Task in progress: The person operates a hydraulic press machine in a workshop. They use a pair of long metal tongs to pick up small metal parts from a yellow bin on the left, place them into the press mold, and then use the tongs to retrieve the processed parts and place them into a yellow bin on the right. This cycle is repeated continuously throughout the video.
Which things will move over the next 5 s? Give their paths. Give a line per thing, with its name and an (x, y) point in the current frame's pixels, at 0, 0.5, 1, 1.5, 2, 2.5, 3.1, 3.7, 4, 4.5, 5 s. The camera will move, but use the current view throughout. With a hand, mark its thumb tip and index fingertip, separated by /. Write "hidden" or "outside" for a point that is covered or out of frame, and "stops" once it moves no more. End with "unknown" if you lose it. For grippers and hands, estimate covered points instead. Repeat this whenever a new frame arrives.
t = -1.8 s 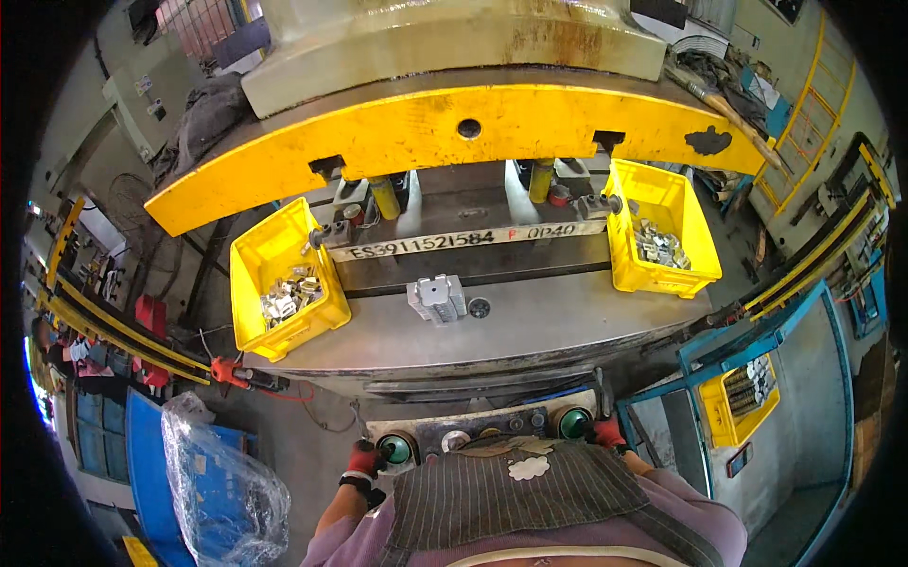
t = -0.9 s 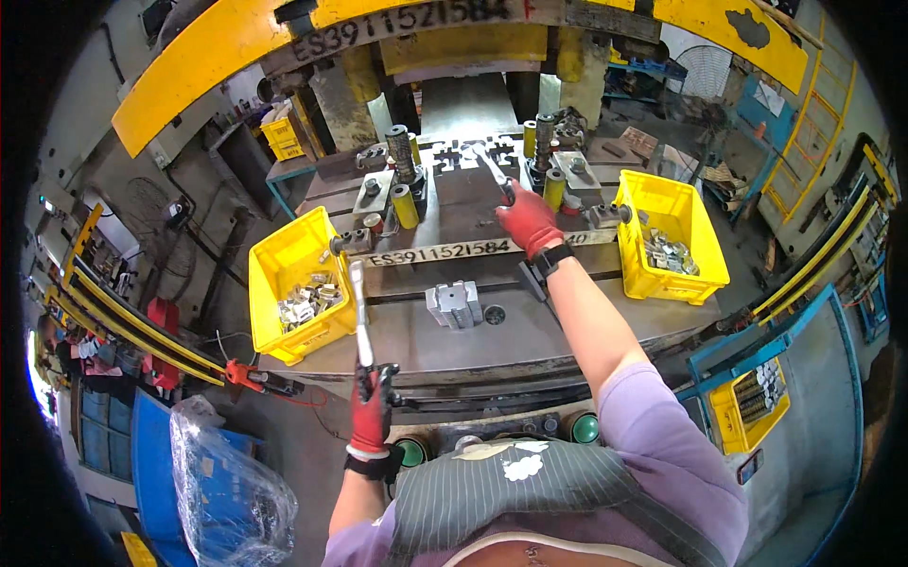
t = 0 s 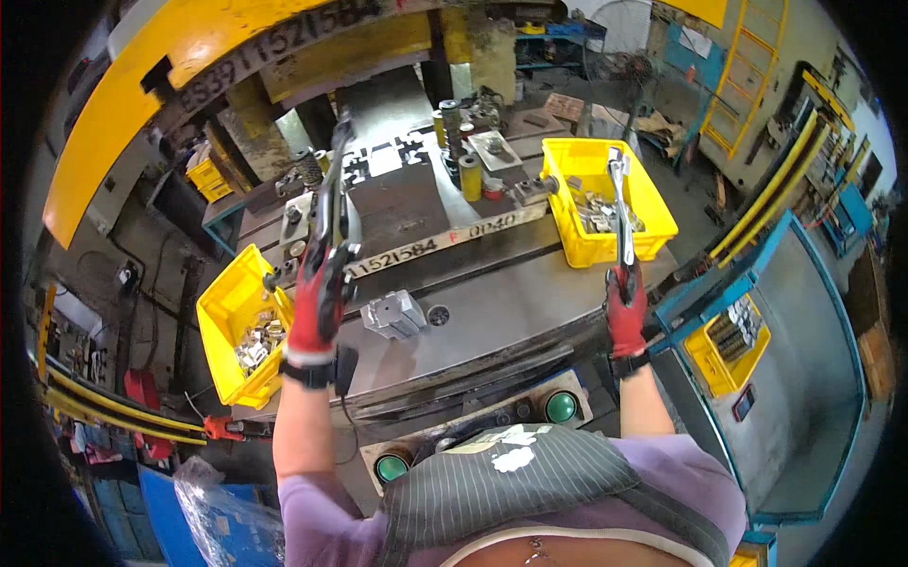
long metal tongs: (331, 213) (246, 368) (275, 371) (305, 378) (304, 381) (295, 372) hidden hidden hidden (298, 472) (311, 365)
long metal tongs: (623, 227) (620, 261) (519, 284) (437, 267) (418, 162) (413, 171) (610, 374) (589, 377) (590, 374) (625, 323) (414, 170)
small cut metal bracket: (345, 133) (215, 301) hidden hidden hidden hidden hidden hidden hidden hidden hidden
stamped metal blank: hidden hidden (391, 309) (379, 226) (373, 160) (380, 156) (385, 156) (385, 156) (385, 156) (385, 156) hidden
left hand: (338, 256)/(340, 239) (281, 401)/(278, 391) (296, 400)/(290, 389) (328, 408)/(316, 392) (328, 411)/(316, 397) (318, 412)/(310, 399) (364, 480)/(364, 476) (387, 468)/(377, 469) (389, 471)/(378, 469) (320, 479)/(319, 476) (335, 407)/(325, 393)
right hand: (611, 278)/(625, 259) (610, 295)/(621, 282) (549, 343)/(549, 317) (475, 322)/(472, 277) (436, 181)/(440, 170) (421, 175)/(417, 186) (594, 396)/(600, 388) (578, 404)/(581, 401) (578, 402)/(583, 398) (589, 363)/(600, 350) (432, 203)/(436, 179)

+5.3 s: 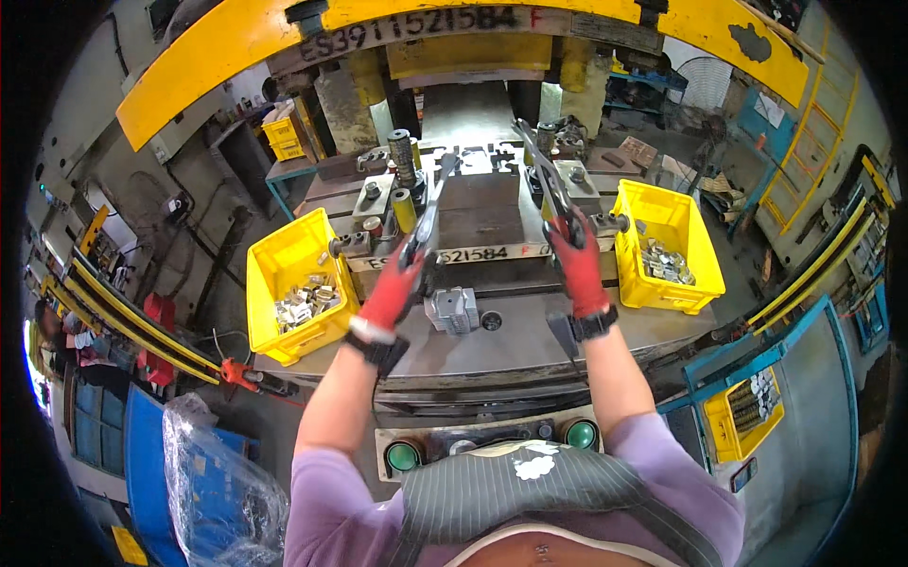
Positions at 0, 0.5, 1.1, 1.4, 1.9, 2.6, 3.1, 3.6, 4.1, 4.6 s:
long metal tongs: (427, 220) (443, 182) (294, 330) (290, 351) (338, 340) (346, 344) (303, 350) hidden hidden hidden
long metal tongs: (548, 176) (678, 267) (674, 304) (618, 293) (503, 284) (509, 169) (505, 180) (627, 412) (608, 409) (611, 410)
small cut metal bracket: (522, 129) (676, 206) hidden hidden hidden hidden hidden hidden hidden hidden
small cut metal bracket: (460, 160) (469, 133) (275, 262) hidden hidden hidden hidden hidden hidden hidden
stamped metal blank: hidden hidden hidden (449, 301) (459, 237) (467, 158) (468, 158) (468, 158) (468, 158) hidden
left hand: (424, 256)/(418, 238) (446, 212)/(453, 206) (319, 368)/(316, 357) (311, 378)/(315, 377) (353, 374)/(357, 372) (364, 380)/(361, 372) (325, 394)/(322, 385) (380, 468)/(379, 463) (392, 462)/(384, 464) (395, 457)/(387, 461)
right hand: (552, 233)/(563, 212) (659, 318)/(674, 302) (655, 333)/(667, 325) (609, 346)/(616, 332) (530, 339)/(536, 303) (523, 190)/(523, 186) (518, 201)/(507, 211) (616, 436)/(627, 428) (595, 437)/(607, 424) (594, 438)/(602, 429)

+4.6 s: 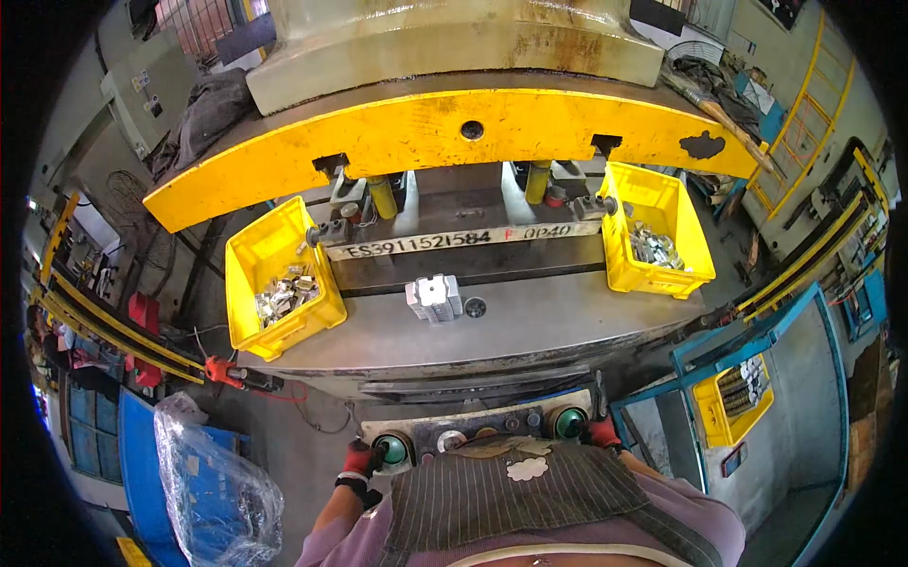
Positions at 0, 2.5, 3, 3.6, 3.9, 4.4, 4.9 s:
long metal tongs: hidden (276, 337) (360, 338) (354, 340) (351, 340) (342, 333) (275, 419)
long metal tongs: (599, 395) (525, 300) (501, 195) (496, 137) (496, 138) (474, 161) (626, 318)
stamped metal blank: hidden (430, 291) (448, 142) (447, 139) (445, 142) (453, 139) (457, 138)
left hand: (383, 449)/(376, 453) (301, 372)/(291, 357) (366, 373)/(362, 358) (363, 381)/(361, 374) (366, 378)/(365, 370) (354, 375)/(357, 371) (307, 441)/(301, 434)
right hand: (583, 424)/(590, 415) (553, 357)/(556, 329) (523, 265)/(530, 226) (523, 152)/(521, 146) (527, 153)/(525, 143) (490, 160)/(480, 174) (604, 348)/(605, 339)

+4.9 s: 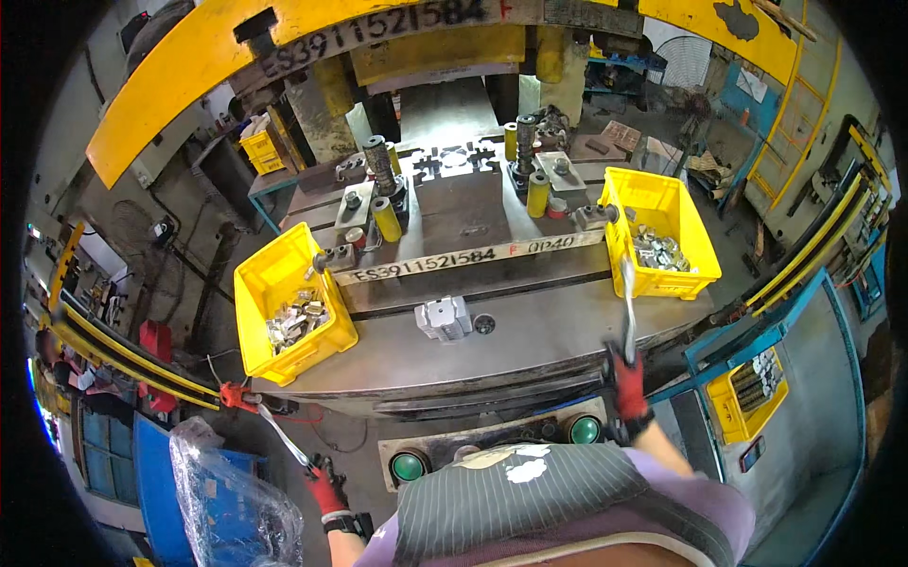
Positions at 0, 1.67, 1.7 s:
long metal tongs: (629, 323) (601, 310) (583, 294)
right hand: (609, 354)/(609, 345) (594, 355)/(604, 332) (585, 342)/(596, 316)

